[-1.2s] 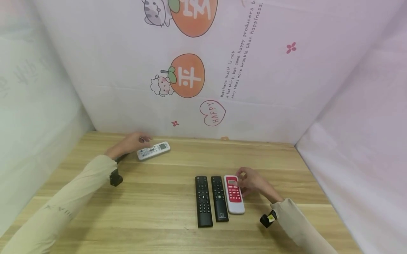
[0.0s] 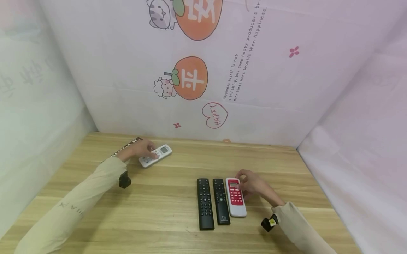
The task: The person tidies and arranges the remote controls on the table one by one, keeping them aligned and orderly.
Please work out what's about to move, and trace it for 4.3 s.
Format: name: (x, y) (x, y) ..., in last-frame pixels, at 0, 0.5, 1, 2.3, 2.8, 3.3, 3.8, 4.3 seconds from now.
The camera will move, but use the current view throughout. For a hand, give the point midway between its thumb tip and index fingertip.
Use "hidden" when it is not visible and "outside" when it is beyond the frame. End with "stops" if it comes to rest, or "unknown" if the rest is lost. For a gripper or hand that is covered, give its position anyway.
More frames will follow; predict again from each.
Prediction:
white remote with display: (156, 156) (156, 159) (156, 163) (172, 181) (178, 192) (180, 197) stops
left hand: (160, 153) (159, 156) (158, 160) (174, 174) (180, 180) (182, 185) (182, 186) (179, 183)

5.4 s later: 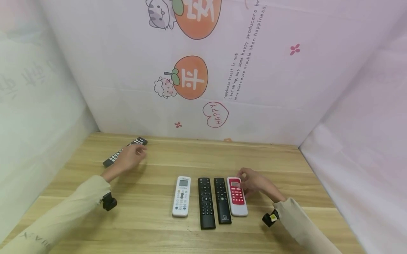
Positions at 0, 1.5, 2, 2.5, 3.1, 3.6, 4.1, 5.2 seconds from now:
black remote with white buttons: (125, 152) (128, 156) (133, 158) (137, 161) (147, 167) (154, 174) (157, 182) (157, 193)
left hand: (150, 151) (130, 155) (134, 158) (138, 160) (148, 163) (155, 171) (158, 178) (157, 190)

